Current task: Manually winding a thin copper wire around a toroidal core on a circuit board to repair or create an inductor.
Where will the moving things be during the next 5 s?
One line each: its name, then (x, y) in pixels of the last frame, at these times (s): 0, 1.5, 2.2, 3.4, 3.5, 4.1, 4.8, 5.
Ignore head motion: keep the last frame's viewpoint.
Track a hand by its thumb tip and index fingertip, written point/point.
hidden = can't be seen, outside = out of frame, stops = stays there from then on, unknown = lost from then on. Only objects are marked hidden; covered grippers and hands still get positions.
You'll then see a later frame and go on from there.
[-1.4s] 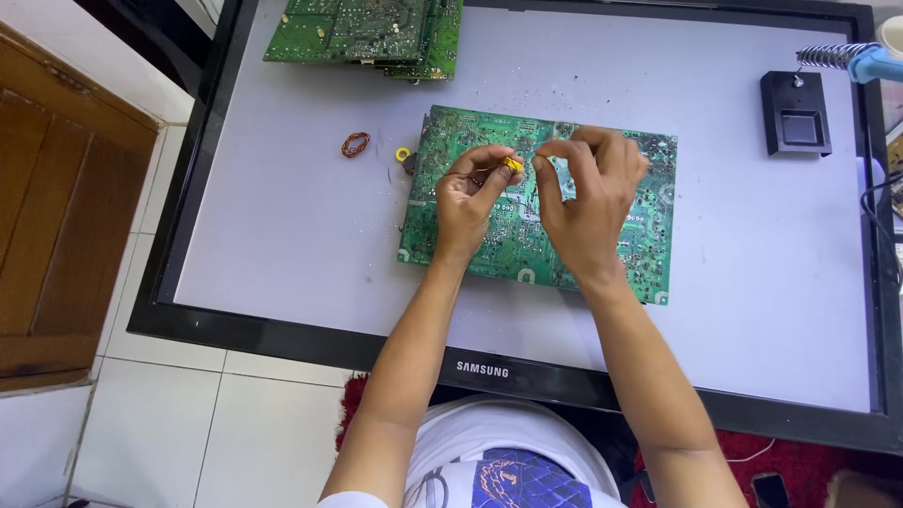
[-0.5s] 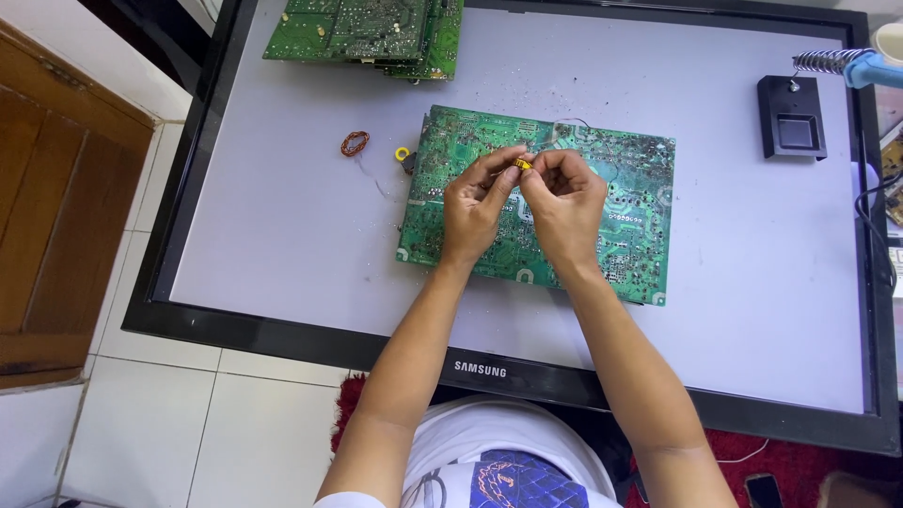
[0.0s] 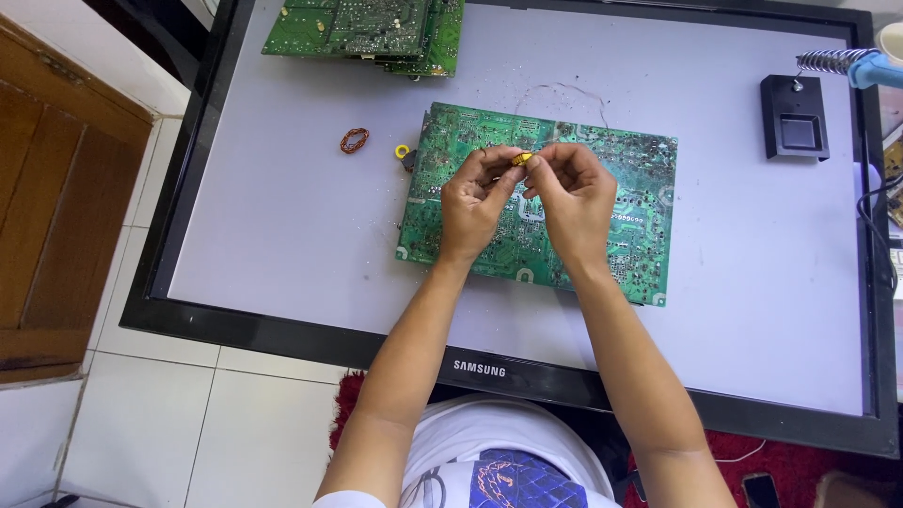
yellow toroidal core: (522, 159) (518, 167) (526, 168) (530, 177) (531, 176) (529, 182) (523, 174) (522, 176)
thin copper wire strand: (556, 86) (545, 114) (564, 122) (547, 160) (547, 159) (541, 171) stops
left hand: (516, 170)/(514, 151) (519, 176)/(520, 159) (528, 175)/(522, 163) (519, 168)/(530, 164) (518, 167)/(530, 163) (518, 169)/(526, 167) (512, 162)/(521, 159) (512, 161)/(520, 157)
right hand: (532, 160)/(533, 161) (520, 171)/(520, 178) (552, 145)/(547, 145) (578, 137)/(568, 142) (576, 136)/(570, 142) (544, 152)/(543, 168) (558, 139)/(561, 147) (544, 146)/(546, 155)

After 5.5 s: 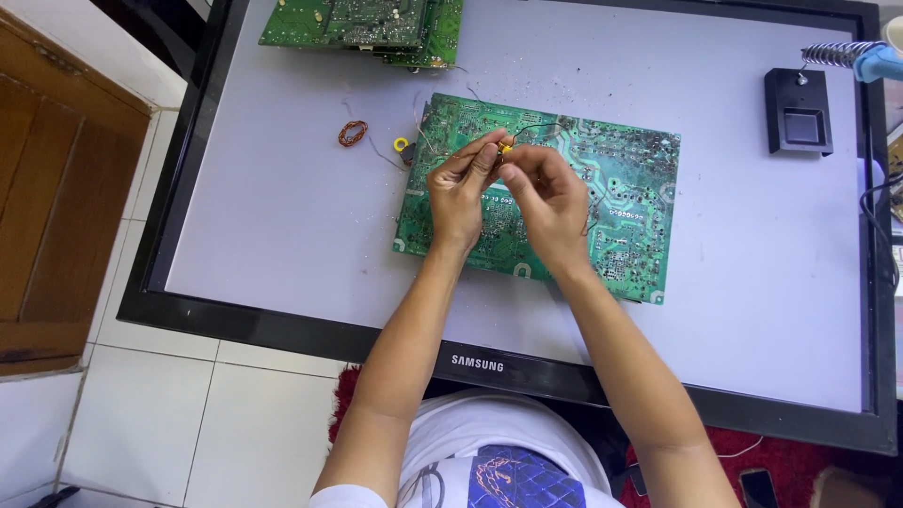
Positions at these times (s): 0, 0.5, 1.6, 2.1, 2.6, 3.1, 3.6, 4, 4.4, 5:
thin copper wire strand: (526, 131) (529, 141) (517, 164) (507, 200) (519, 138) (507, 201) (502, 192) (533, 160) (546, 162) (522, 170)
left hand: (493, 144)/(499, 128) (502, 148)/(506, 128) (494, 146)/(497, 138) (493, 147)/(497, 139) (492, 145)/(493, 140) (492, 145)/(493, 144) (488, 143)/(488, 143) (497, 149)/(495, 147) stops
right hand: (501, 165)/(503, 159) (500, 173)/(500, 166) (535, 151)/(526, 169) (507, 222)/(522, 244) (510, 166)/(505, 188) (498, 230)/(515, 271) (494, 219)/(498, 239) (493, 182)/(495, 209) (512, 208)/(534, 228) (506, 172)/(509, 194)

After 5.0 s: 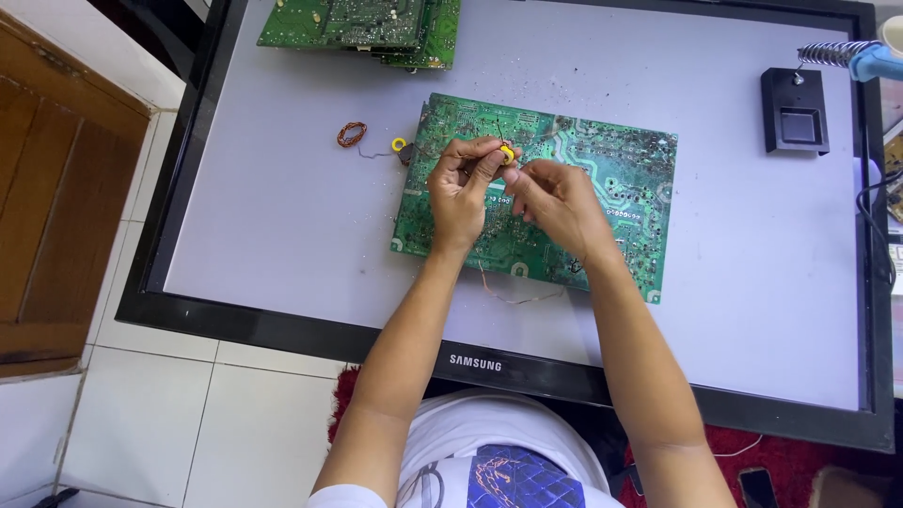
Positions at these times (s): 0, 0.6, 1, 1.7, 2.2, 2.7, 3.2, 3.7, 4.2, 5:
yellow toroidal core: (506, 155) (504, 146) (516, 154) (510, 150) (509, 155) (521, 162) (526, 169) (520, 166) (514, 160) (522, 165)
thin copper wire strand: (519, 169) (531, 198) (549, 140) (537, 139) (524, 155) (536, 133) (541, 153) (531, 136) (532, 135) (540, 140)
left hand: (497, 150)/(496, 146) (497, 150)/(492, 136) (513, 162)/(507, 139) (511, 156)/(502, 142) (514, 158)/(505, 150) (524, 167)/(516, 156) (518, 163)/(522, 156) (510, 156)/(515, 151) (505, 150)/(514, 143) (515, 154)/(521, 148)
right hand: (504, 171)/(507, 193) (539, 224)/(540, 240) (601, 125)/(599, 99) (525, 161)/(527, 148) (527, 156)/(515, 150) (556, 122)/(545, 128) (545, 145)/(535, 156) (532, 153)/(524, 165) (540, 157)/(530, 161) (540, 156)/(526, 166)

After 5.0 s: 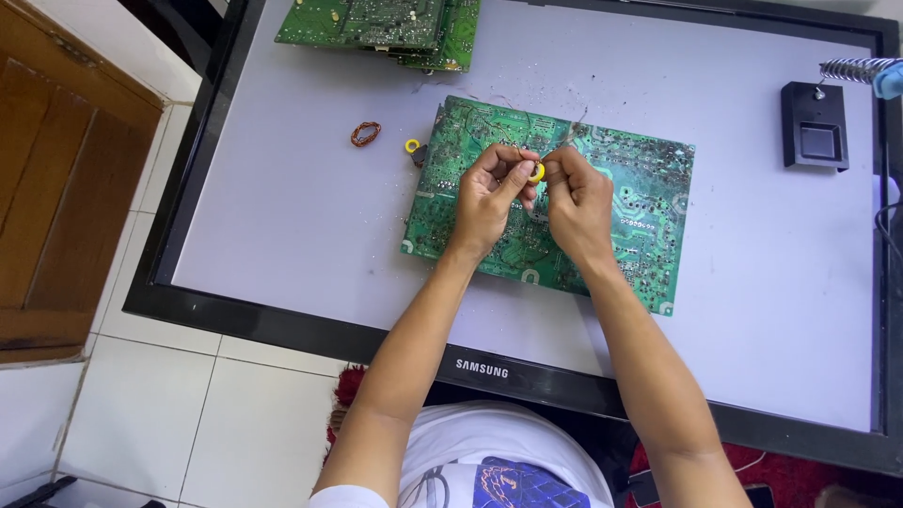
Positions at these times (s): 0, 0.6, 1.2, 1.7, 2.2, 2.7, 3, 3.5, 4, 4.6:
thin copper wire strand: (556, 148) (544, 143) (548, 140) (550, 159) (551, 159) (561, 145) (561, 148) (562, 149) (551, 147) (550, 174)
right hand: (555, 164)/(540, 174) (546, 168)/(540, 144) (551, 164)/(552, 169) (556, 172)/(545, 182) (556, 168)/(547, 181) (565, 172)/(544, 177) (563, 167)/(543, 178) (553, 168)/(536, 180) (575, 170)/(557, 174) (565, 188)/(547, 182)

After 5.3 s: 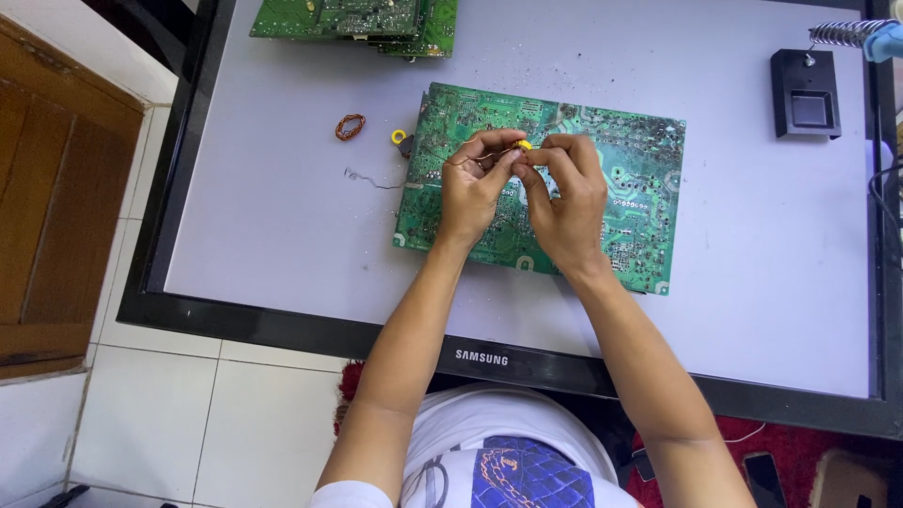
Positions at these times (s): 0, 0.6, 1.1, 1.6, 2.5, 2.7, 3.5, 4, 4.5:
thin copper wire strand: (504, 152) (534, 126) (508, 175) (531, 174) (544, 180) (554, 125) (558, 135) (559, 127) (561, 127)
left hand: (518, 149)/(517, 131) (514, 158)/(515, 144) (504, 148)/(500, 140) (512, 152)/(509, 134) (515, 152)/(512, 134) (518, 148)/(515, 132) (523, 155)/(520, 139) (521, 155)/(518, 140) (530, 157)/(532, 135)
right hand: (522, 160)/(523, 160) (514, 184)/(525, 199) (515, 183)/(515, 198) (523, 157)/(520, 171) (530, 163)/(528, 169) (515, 173)/(517, 179) (508, 168)/(509, 198) stops

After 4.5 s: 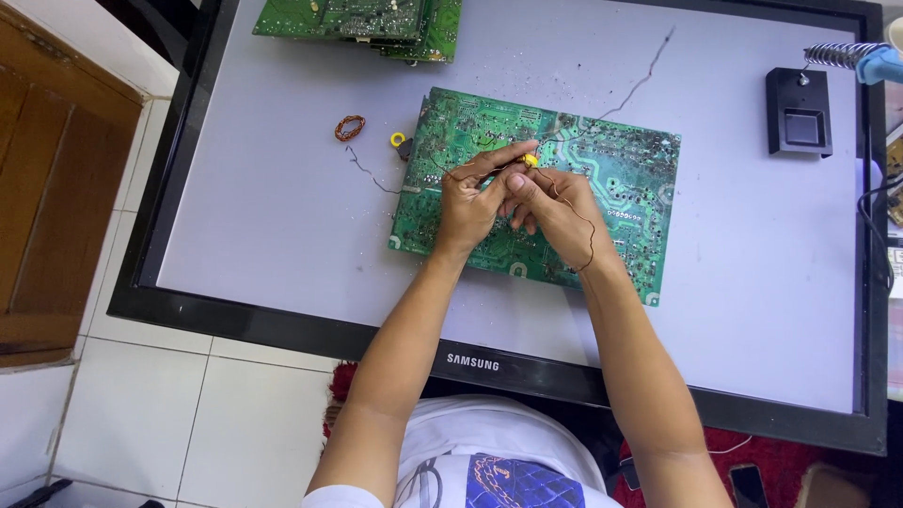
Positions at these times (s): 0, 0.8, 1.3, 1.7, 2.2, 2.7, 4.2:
yellow toroidal core: (529, 161) (505, 151) (531, 159) (538, 168) (537, 171) (530, 163) (544, 156)
thin copper wire strand: (560, 137) (539, 186) (504, 170) (510, 177) (515, 175) (504, 159) (536, 208)
left hand: (528, 165)/(531, 144) (500, 147)/(506, 138) (532, 167)/(534, 149) (538, 179)/(528, 168) (529, 173)/(533, 167) (515, 160)/(512, 149) (519, 164)/(527, 147)
right hand: (511, 174)/(506, 198) (517, 193)/(510, 230) (537, 162)/(537, 163) (548, 153)/(544, 165) (547, 151)/(540, 167) (526, 169)/(532, 164) (543, 162)/(550, 158)

